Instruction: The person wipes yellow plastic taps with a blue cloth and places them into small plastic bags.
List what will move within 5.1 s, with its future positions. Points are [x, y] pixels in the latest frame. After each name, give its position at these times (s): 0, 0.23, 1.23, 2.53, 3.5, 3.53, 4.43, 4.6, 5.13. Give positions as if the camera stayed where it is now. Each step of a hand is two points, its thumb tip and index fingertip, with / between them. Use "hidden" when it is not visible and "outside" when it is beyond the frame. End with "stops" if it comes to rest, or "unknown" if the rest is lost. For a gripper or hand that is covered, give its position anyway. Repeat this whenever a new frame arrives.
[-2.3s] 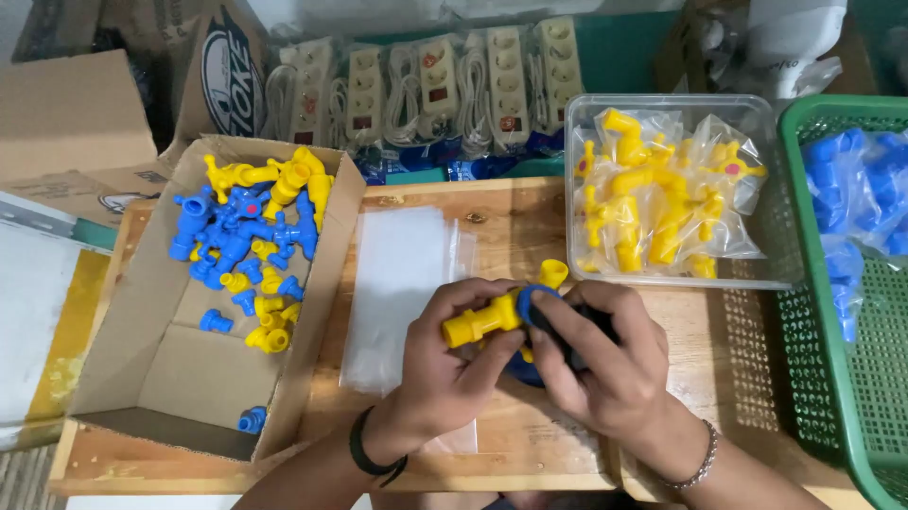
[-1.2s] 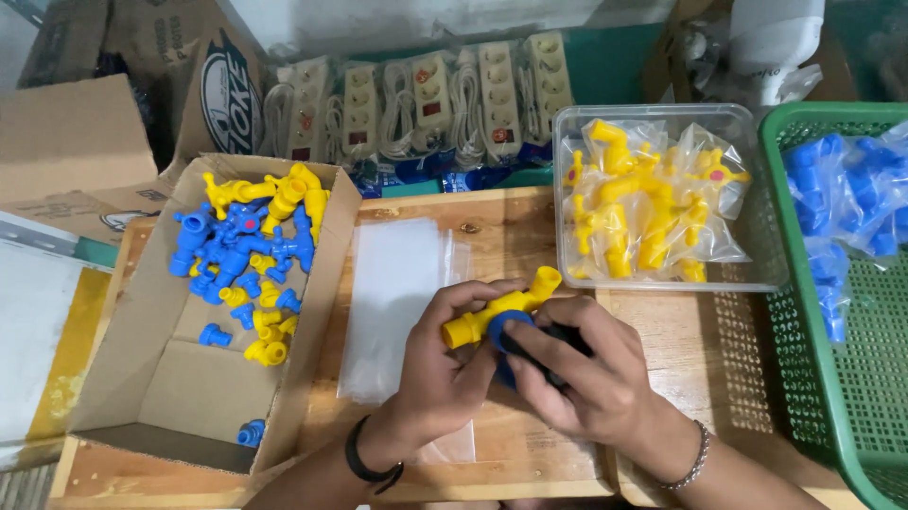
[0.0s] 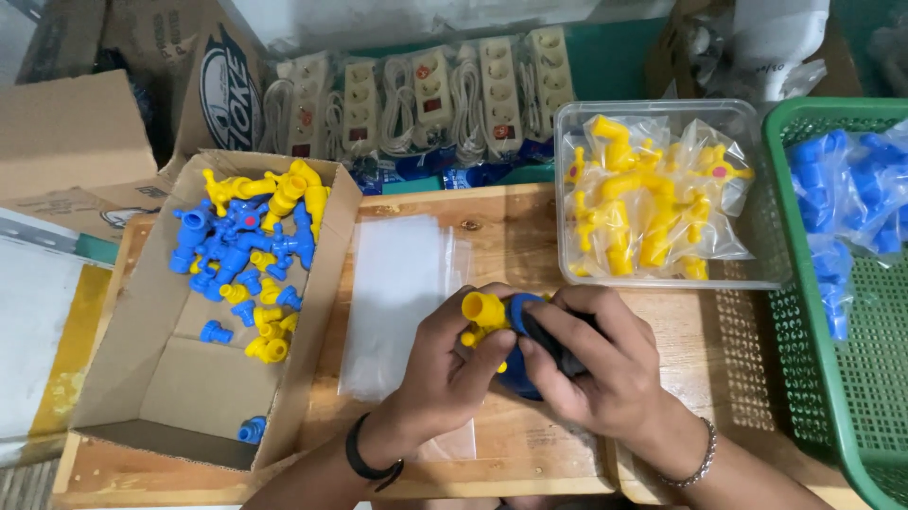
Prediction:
yellow plastic tap: [485, 317] [496, 306] [513, 315] [506, 294] [502, 296] [502, 296] [506, 302] [499, 308] [494, 301]
blue cloth with dark edging: [533, 347] [533, 345] [562, 354] [534, 334] [533, 341] [527, 345] [533, 354] [531, 359] [526, 363]
left hand: [510, 332]/[521, 302] [504, 330]/[513, 287] [526, 364]/[503, 281] [482, 323]/[506, 289] [486, 320]/[506, 302] [483, 319]/[507, 300] [492, 325]/[511, 303] [493, 329]/[507, 299] [498, 314]/[509, 292]
right hand: [530, 337]/[534, 305] [527, 339]/[530, 307] [556, 318]/[564, 284] [525, 357]/[524, 325] [527, 345]/[525, 324] [524, 350]/[521, 330] [532, 358]/[539, 336] [535, 347]/[540, 315] [522, 352]/[523, 334]

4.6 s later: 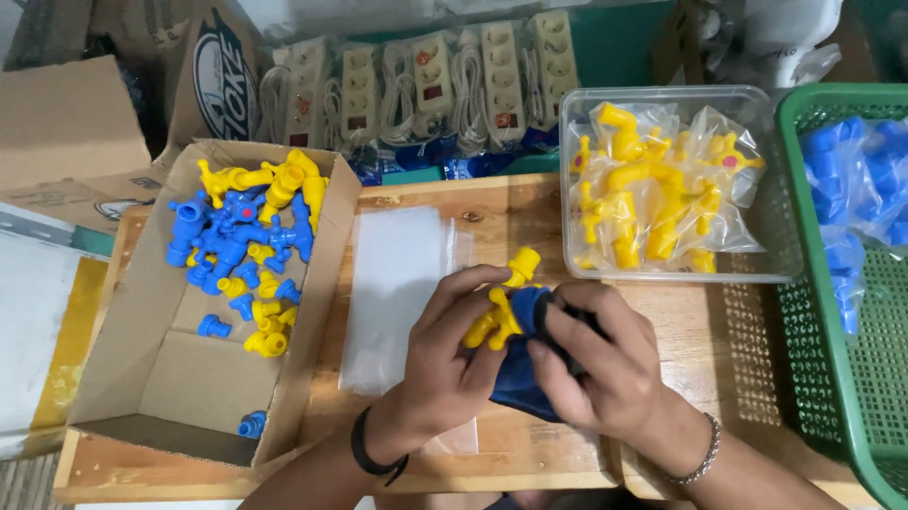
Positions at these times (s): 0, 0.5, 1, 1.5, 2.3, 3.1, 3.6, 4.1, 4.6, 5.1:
yellow plastic tap: [501, 305] [496, 297] [487, 295] [517, 333] [505, 318] [517, 326] [512, 318] [513, 321] [510, 314] [490, 311]
blue cloth with dark edging: [533, 357] [528, 361] [531, 393] [546, 395] [550, 358] [551, 354] [543, 372] [545, 369] [556, 358] [531, 362]
left hand: [495, 326]/[509, 295] [500, 311]/[511, 288] [489, 313]/[487, 276] [518, 351]/[509, 318] [525, 341]/[504, 283] [502, 323]/[524, 305] [500, 325]/[521, 302] [516, 331]/[525, 307] [516, 333]/[511, 298] [502, 324]/[495, 291]
right hand: [538, 344]/[543, 311] [525, 350]/[525, 331] [554, 303]/[548, 288] [552, 316]/[535, 306] [543, 317]/[557, 290] [548, 308]/[552, 286] [533, 356]/[535, 330] [530, 350]/[552, 328] [566, 319]/[580, 298] [523, 344]/[528, 311]

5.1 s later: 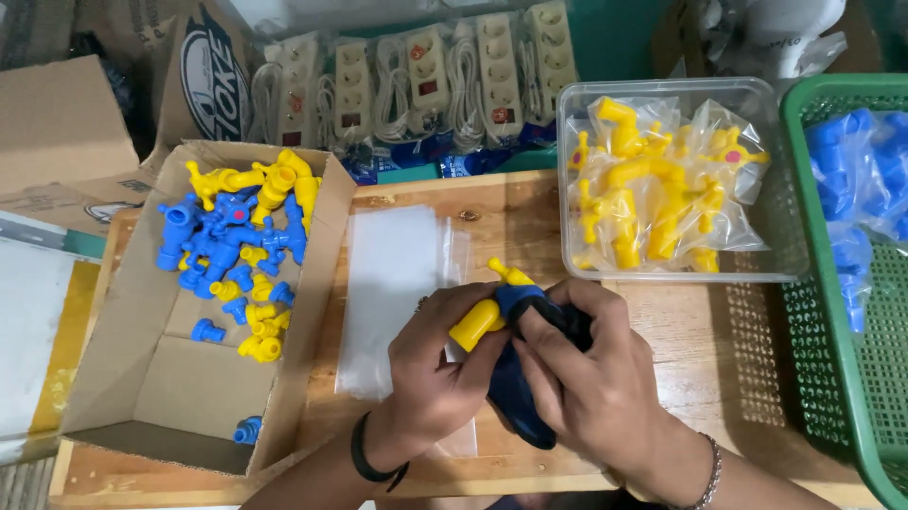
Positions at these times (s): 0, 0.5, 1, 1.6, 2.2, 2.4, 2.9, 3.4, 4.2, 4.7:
yellow plastic tap: [487, 312] [476, 299] [498, 317] [510, 311] [513, 307] [514, 303] [512, 326] [489, 304] [492, 287] [488, 291]
blue cloth with dark edging: [529, 363] [518, 363] [531, 374] [546, 371] [540, 384] [546, 383] [538, 388] [545, 362] [526, 358] [526, 347]
left hand: [499, 325]/[491, 292] [479, 322]/[465, 290] [496, 329]/[498, 303] [489, 322]/[517, 300] [500, 325]/[514, 319] [507, 327]/[513, 324] [494, 328]/[506, 310] [496, 323]/[491, 287] [483, 314]/[501, 299] [480, 315]/[491, 279]
right hand: [521, 345]/[526, 311] [518, 352]/[519, 328] [549, 332]/[548, 301] [551, 362]/[550, 342] [538, 332]/[540, 300] [537, 326]/[544, 307] [552, 326]/[540, 291] [563, 318]/[568, 293] [523, 343]/[526, 314] [531, 323]/[539, 296]

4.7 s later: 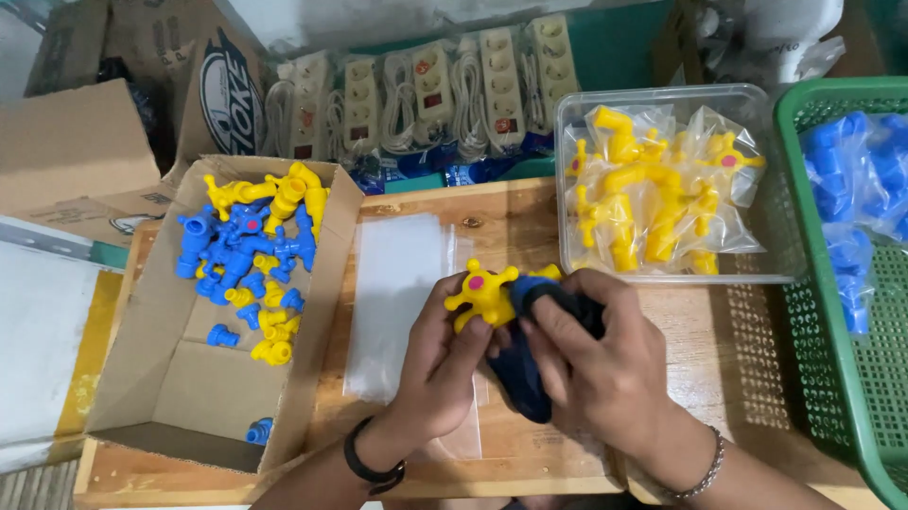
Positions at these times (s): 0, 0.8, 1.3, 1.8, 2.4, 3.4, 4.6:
yellow plastic tap: [490, 296] [482, 298] [478, 299] [474, 308] [468, 286] [502, 297] [504, 294]
blue cloth with dark edging: [528, 351] [507, 359] [501, 365] [522, 358] [503, 348] [530, 345] [519, 376]
left hand: [482, 319]/[493, 285] [468, 326]/[482, 297] [441, 297]/[483, 280] [486, 327]/[494, 296] [451, 310]/[479, 305] [496, 335]/[516, 289] [497, 343]/[499, 271]
right hand: [532, 328]/[540, 301] [521, 349]/[525, 317] [514, 360]/[513, 345] [535, 354]/[548, 345] [506, 346]/[511, 322] [530, 338]/[537, 320] [522, 344]/[522, 314]

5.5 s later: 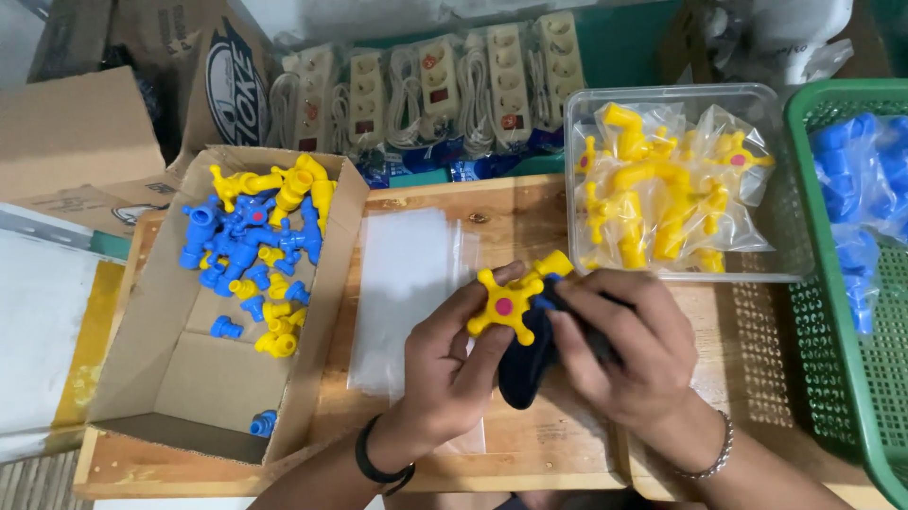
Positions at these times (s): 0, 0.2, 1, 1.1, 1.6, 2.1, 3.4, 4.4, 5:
blue cloth with dark edging: [531, 354] [531, 373] [522, 377] [522, 375] [518, 368] [527, 365] [538, 372] [526, 391] [550, 367]
left hand: [505, 328]/[510, 274] [510, 327]/[519, 303] [501, 316]/[524, 311] [507, 315]/[529, 307] [485, 316]/[516, 285] [504, 312]/[514, 285] [516, 327]/[512, 294] [494, 323]/[512, 289] [523, 337]/[515, 301]
right hand: [556, 315]/[567, 287] [560, 333]/[568, 305] [544, 331]/[547, 305] [549, 328]/[551, 301] [524, 338]/[534, 306] [550, 317]/[558, 288] [565, 310]/[568, 285] [535, 365]/[534, 332] [585, 320]/[597, 296]

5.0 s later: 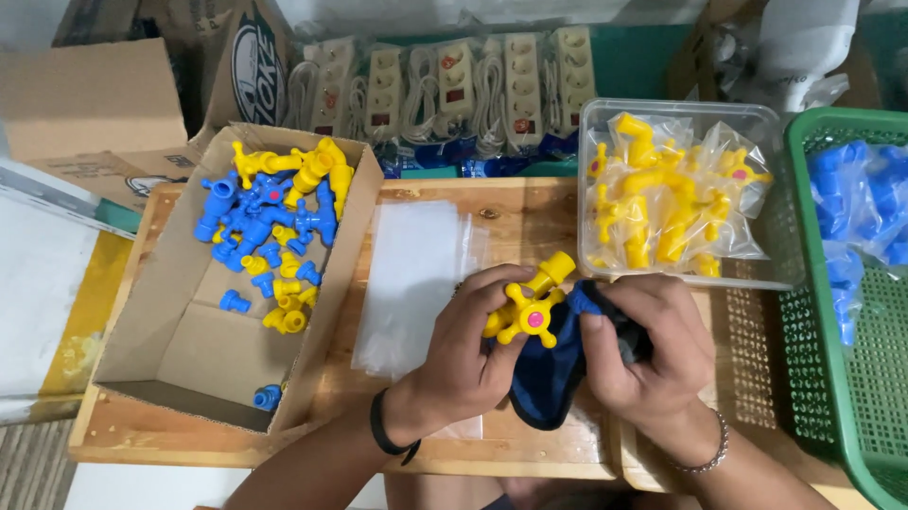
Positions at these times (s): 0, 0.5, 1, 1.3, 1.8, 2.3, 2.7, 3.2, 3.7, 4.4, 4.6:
blue cloth with dark edging: [556, 356] [544, 366] [542, 372] [533, 382] [543, 370] [543, 365] [546, 372] [544, 372] [539, 375] [539, 366] [547, 359]
left hand: [532, 326]/[527, 292] [531, 321]/[528, 284] [522, 314]/[530, 285] [502, 320]/[526, 279] [527, 324]/[518, 290] [531, 325]/[529, 285] [544, 333]/[535, 294] [523, 313]/[521, 282] [530, 320]/[532, 287] [527, 314]/[531, 285] [530, 312]/[530, 280]
right hand: [592, 313]/[605, 291] [563, 324]/[569, 296] [562, 331]/[570, 305] [544, 345]/[550, 316] [564, 332]/[570, 303] [556, 330]/[566, 298] [569, 310]/[579, 283] [575, 319]/[586, 297] [559, 322]/[569, 296] [556, 318]/[563, 288] [575, 294]/[574, 270]

